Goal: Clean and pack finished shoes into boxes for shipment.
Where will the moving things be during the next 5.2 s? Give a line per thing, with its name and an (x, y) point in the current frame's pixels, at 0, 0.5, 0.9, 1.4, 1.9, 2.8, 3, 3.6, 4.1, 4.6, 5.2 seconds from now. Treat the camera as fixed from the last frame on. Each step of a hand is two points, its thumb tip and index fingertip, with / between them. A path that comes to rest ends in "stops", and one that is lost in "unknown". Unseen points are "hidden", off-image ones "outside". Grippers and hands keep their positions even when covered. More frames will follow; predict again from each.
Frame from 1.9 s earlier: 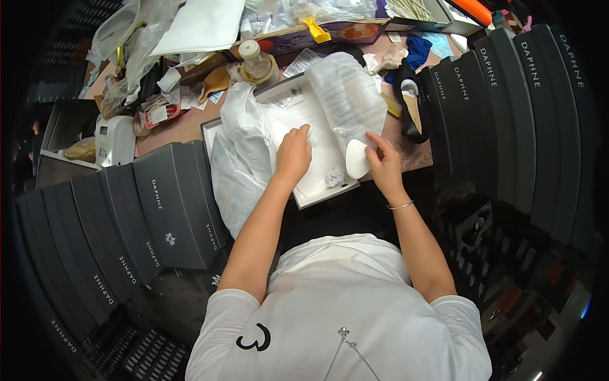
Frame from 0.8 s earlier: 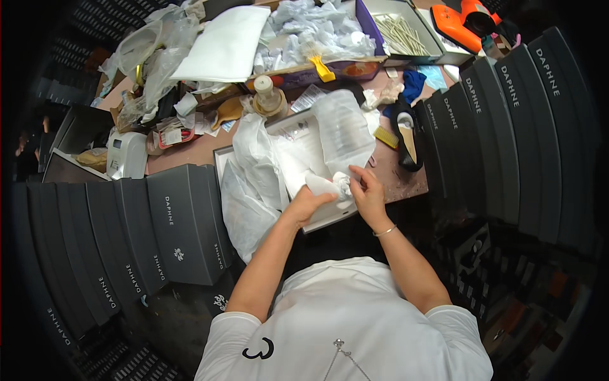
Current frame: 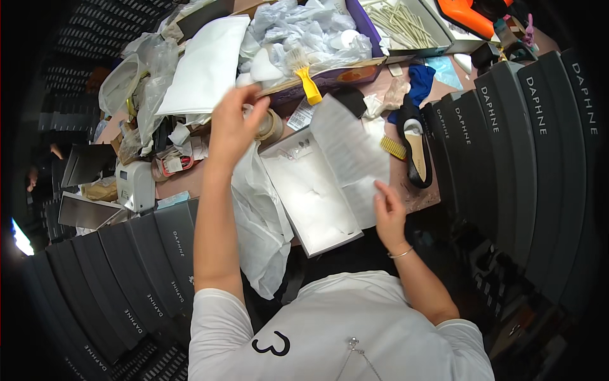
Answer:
shoe box base with white interior: (310, 192) (310, 192) (310, 192) (310, 192) (310, 192) (336, 194) (348, 197) (340, 187) (304, 148) stops
striped tissue paper liner: (347, 164) (351, 173) (314, 191) (301, 200) (304, 192) (336, 193) (342, 199) (332, 194) (334, 167) stops
white fabric shoe bag: (259, 190) (259, 190) (259, 190) (259, 190) (259, 190) (259, 190) (259, 190) (180, 178) (192, 268) (306, 220) (365, 260)
left hand: (262, 105)/(257, 91) (293, 204)/(295, 197) (252, 232)/(249, 227) (223, 241)/(221, 234) (331, 234)/(308, 210) (313, 206)/(311, 197) (298, 212)/(288, 200) (157, 185)/(149, 179) (184, 258)/(183, 244) (238, 267)/(205, 235) (302, 248)/(306, 242)
right hand: (377, 196)/(375, 184) (390, 190)/(391, 177) (353, 217)/(347, 200) (292, 244)/(284, 217) (331, 209)/(334, 182) (369, 210)/(365, 196) (379, 210)/(378, 195) (368, 202)/(367, 186) (297, 237)/(311, 172) (352, 210)/(337, 209) (321, 258)/(336, 235)

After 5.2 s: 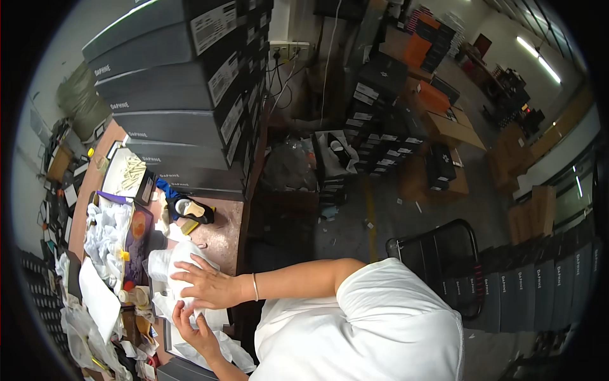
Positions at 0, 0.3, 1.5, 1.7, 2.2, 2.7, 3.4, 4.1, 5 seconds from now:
white fabric shoe bag: (179, 276) (184, 291) (202, 324) (203, 323) (173, 315) (165, 301) (174, 285) (196, 254) (191, 220)
black high-heeled shoe: (193, 210) (193, 210) (193, 210) (193, 210) (193, 210) (192, 209) (208, 271) (202, 250) (194, 226)
shoe wrapped in white bag: (224, 352) (224, 352) (224, 352) (224, 352) (224, 352) (224, 352) (224, 352) (224, 352) (211, 354)
left hand: (196, 316)/(191, 310) (186, 324)/(179, 316) (185, 324)/(182, 323) (194, 319)/(188, 316) (158, 354)/(151, 349) (149, 311)/(146, 312) (160, 292)/(159, 292) (239, 277)/(229, 266) (235, 368)/(224, 368)
right hand: (195, 306)/(177, 287) (197, 310)/(192, 304) (202, 290)/(185, 280) (205, 300)/(183, 296) (205, 300)/(188, 293) (213, 219)/(202, 207) (227, 236)/(218, 257) (207, 258)/(201, 257) (232, 350)/(198, 354)

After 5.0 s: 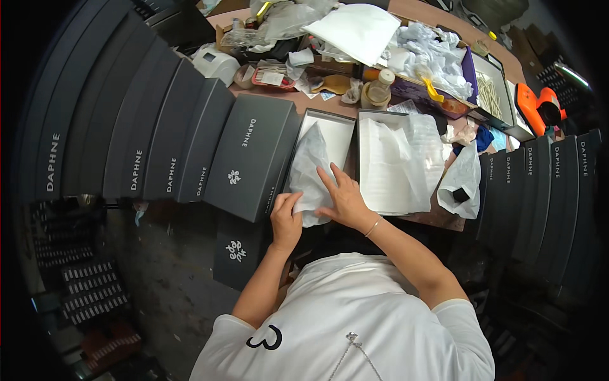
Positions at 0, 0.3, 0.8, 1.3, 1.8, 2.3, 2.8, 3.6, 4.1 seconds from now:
striped tissue paper liner: (404, 162) (404, 162) (404, 162) (409, 159) (362, 161) (404, 161) (394, 170) (395, 157) (395, 157)
shoe wrapped in white bag: (312, 174) (316, 174) (338, 181) (498, 205) (386, 163) (374, 152) (371, 158) stops
left hand: (297, 205)/(299, 193) (298, 207)/(297, 196) (323, 221)/(317, 202) (414, 193)/(409, 181) (300, 166)/(294, 166) (369, 177)/(360, 153) (373, 193)/(375, 165) (395, 173)/(397, 157) (428, 181)/(449, 190)
right hand: (322, 207)/(321, 167) (352, 161)/(342, 150) (370, 225)/(364, 221) (487, 234)/(488, 212) (385, 186)/(379, 175) (393, 187)/(402, 166) (423, 178)/(421, 167) (472, 200)/(476, 186) (428, 241)/(414, 223)

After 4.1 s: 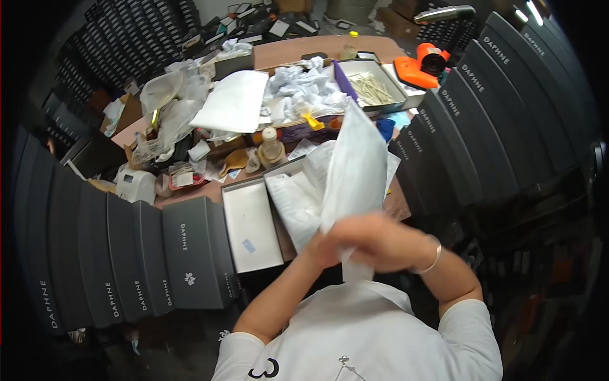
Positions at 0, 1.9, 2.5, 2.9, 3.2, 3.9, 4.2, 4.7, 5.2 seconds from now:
dark gray box lid with white logo: (252, 226) (248, 214) (320, 192) (302, 208) (379, 173) (376, 195) stops
striped tissue paper liner: (306, 190) (303, 202) (329, 193) stops
white fabric shoe bag: (356, 181) hidden hidden hidden (298, 209) (300, 214) (262, 213) (247, 241) (279, 270)
left hand: (335, 203)/(363, 196) (258, 248)/(259, 246) (298, 232)/(306, 226) (296, 246)/(283, 240) (311, 233)/(302, 221) (318, 255)/(312, 245) (280, 238)/(300, 229) (254, 260)/(267, 243) (293, 269)/(282, 244)
right hand: (351, 254)/(327, 247) (307, 237)/(301, 210) (346, 197)/(332, 199) (323, 210)/(324, 209) (399, 188)/(387, 190) (299, 200)/(289, 180) (284, 220)/(268, 189) (302, 288)/(300, 285) (298, 292)/(288, 277)

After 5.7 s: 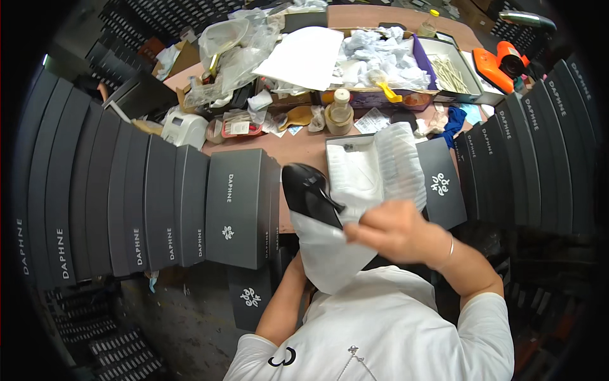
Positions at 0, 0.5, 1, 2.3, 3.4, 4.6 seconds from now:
shoe box base with white interior: (355, 179) (355, 179) (355, 179) (355, 179) (355, 179) (344, 200)
dark gray box lid with white logo: (440, 185) (440, 185) (440, 185) (432, 184) (404, 180) (340, 195)
striped tissue paper liner: (392, 170) (392, 170) (392, 170) (392, 170) (353, 184) hidden
white fabric shoe bag: (328, 248) (323, 197) (322, 216) (360, 178) hidden hidden
black oval pad: (388, 162) (388, 162) (388, 162) (388, 162) (388, 162) (395, 139)
left hand: (335, 244)/(336, 219) (317, 226)/(311, 195) (317, 220)/(305, 198) (368, 187)/(365, 174) (347, 205)/(335, 183) (322, 204)/(317, 196)
right hand: (360, 239)/(353, 231) (375, 187)/(363, 192) (341, 187)/(338, 184) (441, 198)/(459, 184) (421, 178)/(422, 183) (387, 151)/(395, 141)

